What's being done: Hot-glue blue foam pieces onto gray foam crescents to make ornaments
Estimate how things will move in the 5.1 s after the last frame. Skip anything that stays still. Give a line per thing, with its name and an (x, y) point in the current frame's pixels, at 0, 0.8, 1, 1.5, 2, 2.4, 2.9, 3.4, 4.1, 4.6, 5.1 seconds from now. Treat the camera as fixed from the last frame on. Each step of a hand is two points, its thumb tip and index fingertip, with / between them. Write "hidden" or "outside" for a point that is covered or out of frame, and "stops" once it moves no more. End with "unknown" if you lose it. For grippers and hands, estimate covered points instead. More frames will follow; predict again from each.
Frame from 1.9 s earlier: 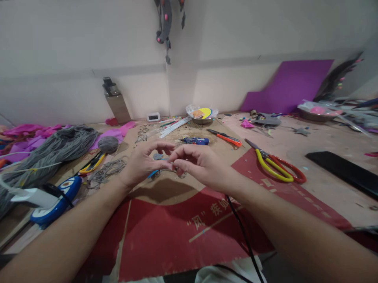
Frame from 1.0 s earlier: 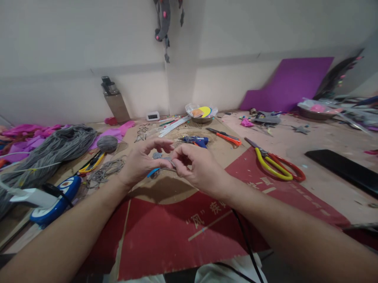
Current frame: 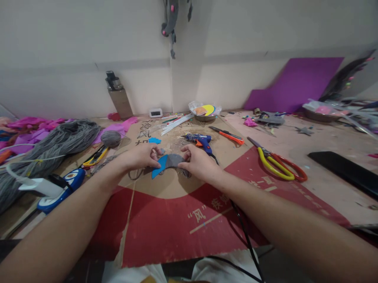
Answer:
blue foam crescent partly wrapped in gray yarn: (169, 160) (168, 142) (160, 131) (149, 116) (157, 123) (159, 126) (156, 127) (156, 129) (156, 130) (156, 129) (159, 132)
blue hot glue gun: (200, 141) (200, 141) (200, 141) (200, 141) (197, 131) (195, 122) (184, 133) (185, 133) (186, 132) (187, 131) (190, 129)
loose gray yarn strand: (136, 175) (136, 175) (147, 163) (162, 165) stops
left hand: (160, 165)/(160, 157) (163, 148)/(162, 150) (154, 138)/(153, 140) (145, 127)/(142, 128) (152, 131)/(152, 134) (154, 134)/(155, 136) (158, 136)/(157, 136) (161, 138)/(161, 137) (161, 138)/(161, 137) (162, 139)/(162, 137) (164, 142)/(164, 141)
right hand: (179, 164)/(180, 153) (178, 145)/(176, 149) (173, 158)/(170, 163) (195, 135)/(196, 140) unknown

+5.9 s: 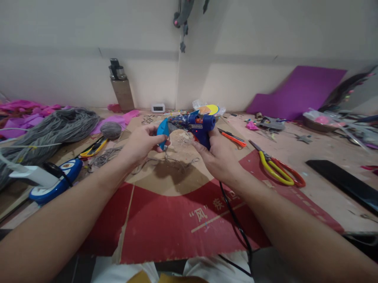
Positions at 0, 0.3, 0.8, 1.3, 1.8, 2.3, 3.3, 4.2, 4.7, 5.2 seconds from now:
blue foam crescent partly wrapped in gray yarn: (164, 127) (164, 127) (174, 126) (168, 118) (158, 113) (166, 125) (171, 140) (173, 138) (177, 139) (180, 140)
blue hot glue gun: (199, 125) (199, 125) (214, 116) (220, 138) stops
loose gray yarn strand: (168, 160) (168, 160) (168, 160) (168, 160) (166, 139) (171, 136) (176, 136) (178, 135) (180, 135) (182, 132)
left hand: (168, 138)/(169, 137) (168, 138)/(168, 137) (171, 139)/(170, 139) (165, 134)/(163, 131) (159, 127)/(156, 125) (166, 137)/(164, 137) (176, 149)/(177, 146) (179, 146)/(177, 146) (174, 148)/(174, 148) (175, 148)/(174, 148)
right hand: (194, 141)/(193, 125) (193, 141)/(192, 125) (205, 130)/(206, 121) (213, 129)/(220, 137) (166, 142)/(170, 135) (177, 133)/(173, 135) (177, 135)/(177, 139) (179, 133)/(183, 137) (182, 131)/(184, 134) (183, 129)/(186, 132)

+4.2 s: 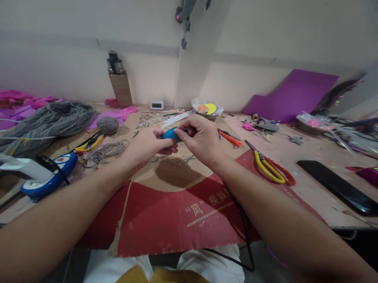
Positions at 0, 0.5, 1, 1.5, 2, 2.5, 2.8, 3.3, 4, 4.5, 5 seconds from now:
blue foam crescent partly wrapped in gray yarn: (172, 134) (175, 136) (178, 137) (178, 136) (179, 137) (180, 137) (180, 137) (179, 137) (178, 138) (176, 139) (174, 142)
loose gray yarn strand: (177, 131) (179, 131) (180, 129) (181, 128) (181, 128) (153, 157) (153, 157) (153, 157) (144, 158) (145, 158) (147, 158)
left hand: (177, 142)/(175, 143) (172, 144)/(172, 145) (173, 144)/(172, 145) (173, 145)/(172, 146) (175, 145)/(173, 146) (172, 141)/(170, 144) (174, 142)/(171, 142) (171, 144)/(169, 144) (173, 142)/(170, 138) (171, 144)/(171, 139) (170, 144)/(169, 141)
right hand: (178, 130)/(181, 134) (181, 128)/(182, 130) (181, 126)/(185, 129) (182, 125)/(186, 129) (181, 126)/(186, 128) (181, 125)/(188, 128) (182, 125)/(188, 129) (181, 127)/(186, 130) (179, 126)/(185, 130) (179, 126)/(182, 132) (174, 131)/(180, 137)

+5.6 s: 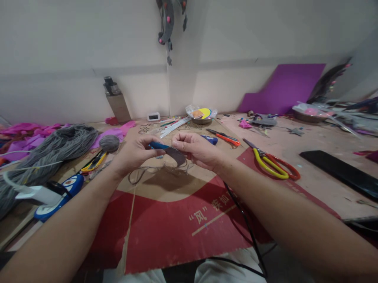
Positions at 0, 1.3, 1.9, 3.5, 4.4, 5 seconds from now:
blue foam crescent partly wrapped in gray yarn: (169, 150) (177, 133) (175, 137) (152, 126) (155, 129) (158, 132)
blue hot glue gun: (210, 140) (210, 140) (210, 140) (210, 140) (198, 123) (183, 137)
loose gray yarn strand: (145, 172) (161, 168) stops
left hand: (166, 153)/(165, 149) (167, 142)/(171, 138) (167, 142)/(169, 139) (145, 129)/(145, 131) (149, 133)/(148, 135) (155, 135)/(154, 136)
right hand: (170, 142)/(176, 146) (172, 139)/(174, 140) (168, 142)/(169, 145) (202, 127)/(202, 136) (192, 142)/(192, 131) (183, 151)/(181, 144)

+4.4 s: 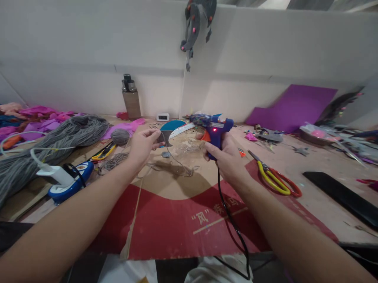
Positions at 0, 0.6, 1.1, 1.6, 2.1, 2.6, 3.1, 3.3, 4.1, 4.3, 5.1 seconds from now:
blue hot glue gun: (213, 128) (196, 139) (195, 140) (195, 141) (197, 140) (200, 137) stops
left hand: (162, 131)/(161, 132) (168, 134)/(167, 135) stops
right hand: (204, 145)/(204, 134) (193, 152)/(193, 145) (193, 153)/(193, 145) (193, 154)/(193, 145) (195, 153)/(195, 144) (196, 152)/(195, 146) (195, 153)/(194, 144) (195, 152)/(194, 145) (196, 151)/(196, 139) stops

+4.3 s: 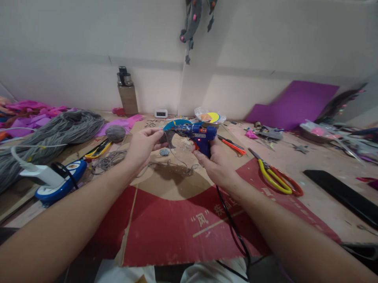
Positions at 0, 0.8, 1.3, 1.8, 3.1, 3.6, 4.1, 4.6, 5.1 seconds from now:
blue hot glue gun: (201, 135) (201, 134) (204, 133) (210, 142) (218, 150) stops
loose gray yarn strand: (176, 164) (176, 164) (176, 164) (176, 164) (176, 136) (172, 141) (174, 138) (171, 138) (170, 139)
left hand: (166, 131)/(165, 133) (166, 131)/(164, 133) (163, 130)/(161, 131) (161, 128)/(159, 129) (167, 132)/(164, 133) (168, 132)/(166, 133) (168, 133)/(167, 133) (170, 132)/(173, 129) (167, 132)/(174, 130)
right hand: (195, 150)/(195, 135) (195, 149)/(195, 137) (197, 148)/(197, 137) (210, 146)/(214, 149) (181, 133)/(183, 140) (173, 141)/(178, 137) (177, 140)/(178, 143) (173, 141)/(170, 145) (173, 143)/(168, 146)

